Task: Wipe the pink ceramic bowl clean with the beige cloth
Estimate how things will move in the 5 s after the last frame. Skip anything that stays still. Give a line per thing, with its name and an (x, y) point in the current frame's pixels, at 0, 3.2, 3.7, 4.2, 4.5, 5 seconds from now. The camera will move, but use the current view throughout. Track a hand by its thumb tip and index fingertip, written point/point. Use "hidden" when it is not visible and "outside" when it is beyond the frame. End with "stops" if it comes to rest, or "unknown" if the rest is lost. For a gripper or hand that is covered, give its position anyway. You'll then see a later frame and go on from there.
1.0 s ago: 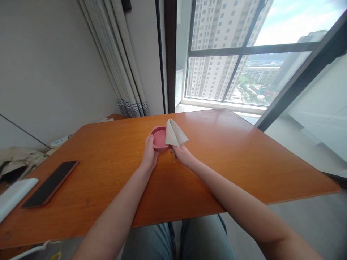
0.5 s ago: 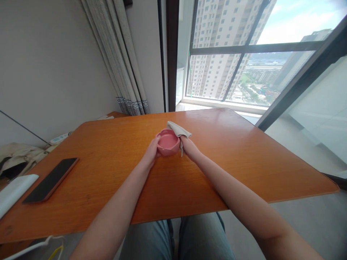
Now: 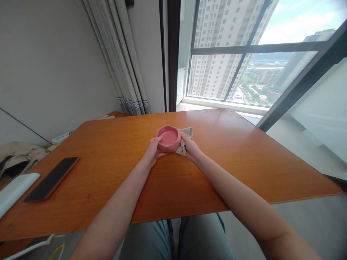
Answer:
pink ceramic bowl: (169, 139) (180, 138) (219, 130) (213, 131) stops
beige cloth: (185, 137) (171, 164) (171, 164) (171, 164) (170, 161) (169, 160)
left hand: (163, 136)/(164, 135) (166, 137)/(171, 140) (173, 147)/(175, 147) (177, 151)/(176, 153) (182, 174)/(177, 164) (178, 160)/(177, 162)
right hand: (179, 133)/(177, 132) (188, 130)/(183, 127) (230, 126)/(225, 125) (224, 128)/(220, 128) (224, 128)/(222, 128) (187, 133)/(183, 129)

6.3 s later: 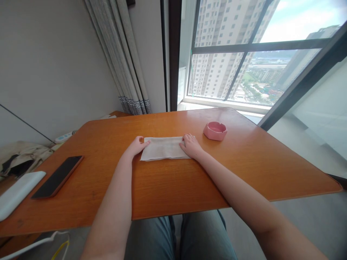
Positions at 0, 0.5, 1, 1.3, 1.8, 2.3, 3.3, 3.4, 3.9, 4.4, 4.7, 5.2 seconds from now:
beige cloth: (164, 148) (163, 147) (163, 144) (169, 143) (172, 143) (176, 143) (233, 153) stops
left hand: (150, 143)/(145, 141) (144, 144)/(141, 142) (144, 143)/(143, 140) (166, 137)/(165, 131) (181, 150)/(186, 148) (163, 137)/(166, 142) (178, 151)/(175, 155) (177, 154)/(177, 156) (174, 154)/(178, 152) (175, 154)/(179, 153) (179, 153)/(177, 155) (179, 153)/(178, 156)
right hand: (180, 143)/(181, 142) (179, 145)/(182, 137) (177, 147)/(185, 137) (176, 148)/(179, 140) (188, 139)/(182, 138) (167, 157)/(167, 148) (190, 150)/(183, 140) (177, 153)/(167, 141) (173, 151)/(165, 147) (173, 152)/(164, 147) (196, 131)/(191, 125) (208, 135)/(211, 136)

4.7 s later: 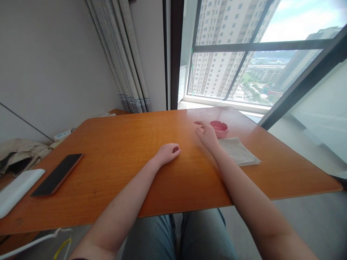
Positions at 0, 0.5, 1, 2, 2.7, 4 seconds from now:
pink ceramic bowl: (219, 129) (215, 128) (170, 138) (110, 137) (108, 140) (108, 140)
beige cloth: (237, 152) (237, 152) (237, 152) (237, 152) (210, 152) hidden
left hand: (180, 152)/(178, 154) (180, 151)/(179, 154) (173, 151)/(170, 150) (119, 141)/(115, 137) unknown
right hand: (198, 130)/(193, 124) (209, 134)/(212, 135) (170, 151)/(172, 148) (180, 138)/(179, 127) (206, 146)/(208, 142) (186, 141)/(183, 141)

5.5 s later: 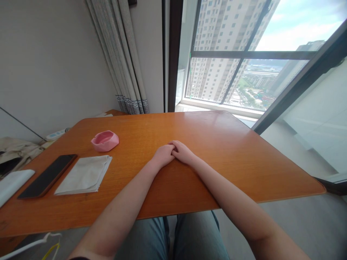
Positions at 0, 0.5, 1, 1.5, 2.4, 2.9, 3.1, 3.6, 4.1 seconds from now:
pink ceramic bowl: (105, 141) (105, 141) (109, 137) (170, 143) stops
beige cloth: (85, 175) (85, 175) (85, 175) (85, 175) (85, 175) (91, 173) (93, 172) (101, 174) (151, 150)
left hand: (172, 152)/(175, 150) (120, 137)/(115, 131) (119, 140)/(115, 137) (173, 155)/(171, 154) (173, 160)/(175, 152) (88, 163)/(91, 159) (92, 167)/(86, 162) (102, 165)/(90, 159) (147, 145)/(143, 123)
right hand: (172, 151)/(167, 146) (171, 148)/(169, 139) (171, 144)/(169, 139) (179, 135)/(176, 131) (177, 140)/(172, 139) (179, 138)/(175, 136) (179, 138)/(176, 136) (179, 137)/(175, 136) (186, 129)/(182, 126)

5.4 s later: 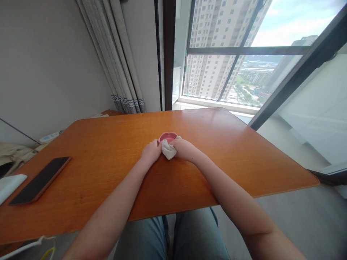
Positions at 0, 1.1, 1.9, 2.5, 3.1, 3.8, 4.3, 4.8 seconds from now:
pink ceramic bowl: (168, 139) (161, 132) (161, 132) (156, 133) (162, 130) (160, 133) (161, 132) (164, 131)
left hand: (164, 140)/(162, 145) (161, 135)/(151, 123) (161, 134)/(156, 129) (157, 132)/(154, 128) (160, 134)/(150, 125) (158, 136)/(154, 130) (160, 137)/(155, 136) (163, 137)/(158, 132)
right hand: (169, 151)/(169, 151) (164, 147)/(164, 151) (165, 147)/(164, 148) (167, 144)/(162, 144) (166, 144)/(165, 146) stops

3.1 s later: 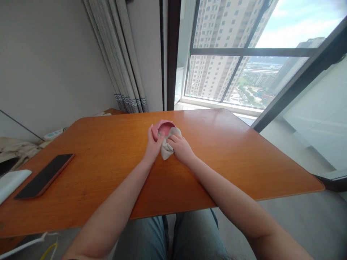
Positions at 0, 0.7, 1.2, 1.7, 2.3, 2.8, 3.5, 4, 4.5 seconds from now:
pink ceramic bowl: (164, 130) (162, 133) (163, 132) (166, 130) (164, 131) (164, 130) (163, 130) (159, 138) hidden
beige cloth: (169, 143) (167, 146) (168, 145) (170, 145) (168, 147) (167, 146) (167, 147) (168, 137) (170, 136)
left hand: (162, 133)/(153, 124) (160, 136)/(156, 130) (162, 136)/(157, 135) (165, 137)/(160, 132) (164, 136)/(158, 131) (162, 135)/(156, 130) (161, 133)/(157, 129) (161, 132)/(161, 134) unknown
right hand: (167, 144)/(167, 145) (166, 146)/(166, 147) (166, 146)/(166, 147) (168, 145)/(168, 147) (167, 147)/(166, 148) (167, 143)/(166, 145) (166, 144)/(165, 146) (171, 140)/(169, 128) (167, 143)/(168, 131)

